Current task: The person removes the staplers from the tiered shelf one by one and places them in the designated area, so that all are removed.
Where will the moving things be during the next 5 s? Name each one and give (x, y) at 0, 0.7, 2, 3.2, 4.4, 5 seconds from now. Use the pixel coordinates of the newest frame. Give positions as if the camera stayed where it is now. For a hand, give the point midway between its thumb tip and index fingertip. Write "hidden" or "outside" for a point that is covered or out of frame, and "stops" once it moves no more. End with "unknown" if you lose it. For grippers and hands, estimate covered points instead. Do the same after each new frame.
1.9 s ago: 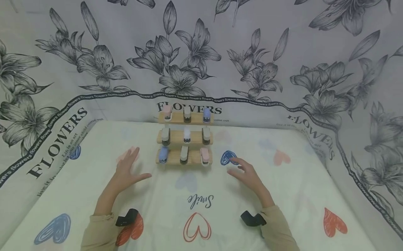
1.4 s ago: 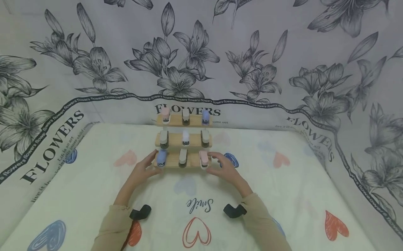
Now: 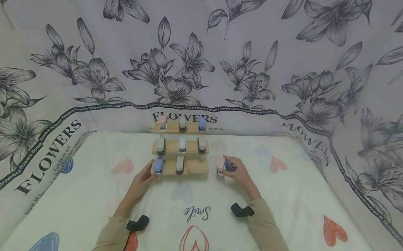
gray stapler: (180, 165) (180, 165) (180, 165) (181, 163) (236, 162) (237, 165)
right hand: (217, 164) (217, 166) (188, 170) (176, 163) (237, 161) (234, 165)

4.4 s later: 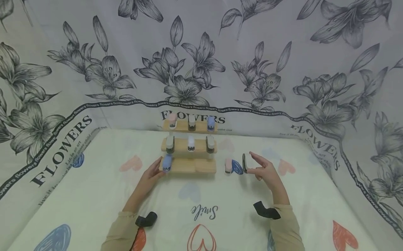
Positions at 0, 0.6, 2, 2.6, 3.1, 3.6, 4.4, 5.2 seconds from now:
blue stapler: (167, 162) (167, 162) (167, 162) (167, 162) (167, 162) (166, 162) (170, 165) (185, 172)
right hand: (245, 162) (242, 166) (244, 159) (185, 171) (166, 161) (162, 163) (166, 166) (181, 172)

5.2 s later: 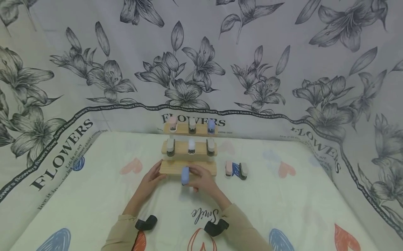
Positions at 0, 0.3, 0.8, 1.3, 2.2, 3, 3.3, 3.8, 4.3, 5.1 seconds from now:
blue stapler: (185, 175) (194, 174) (206, 174) (213, 174) (235, 167) (255, 167) (259, 170) (258, 173) stops
right hand: (181, 175) (189, 175) (201, 173) (209, 173) (231, 167) (252, 166) (255, 169) (255, 172) (255, 173) (259, 167)

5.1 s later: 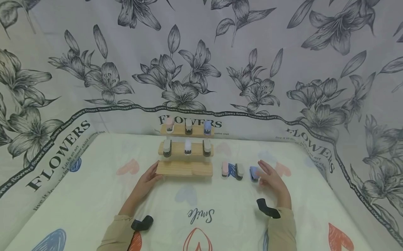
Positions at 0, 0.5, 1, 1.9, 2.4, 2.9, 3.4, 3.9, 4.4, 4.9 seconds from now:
gray stapler: (207, 147) (207, 147) (207, 147) (207, 147) (207, 147) (212, 156) (218, 163) (225, 181) (225, 185) (225, 185)
right hand: (254, 167) (242, 157) (214, 152) (202, 144) (204, 147) (209, 155) (215, 163) (221, 180) (221, 184) (222, 185)

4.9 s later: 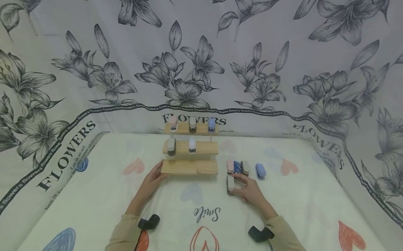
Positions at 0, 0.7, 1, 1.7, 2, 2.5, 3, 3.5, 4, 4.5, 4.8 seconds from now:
white stapler: (192, 145) (192, 145) (192, 145) (192, 145) (192, 145) (192, 145) (193, 145) (198, 150) (218, 161) (238, 176) (245, 183)
right hand: (227, 184) (228, 184) (228, 184) (223, 174) (205, 155) (191, 143) (186, 144) (192, 149) (212, 159) (233, 175) (239, 183)

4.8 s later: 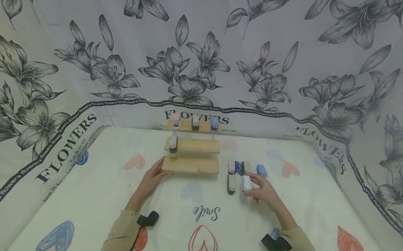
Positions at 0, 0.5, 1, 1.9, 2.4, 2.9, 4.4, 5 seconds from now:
right hand: (241, 184) (241, 187) (242, 186) (243, 186) (245, 185) (245, 181) (172, 143) (167, 142)

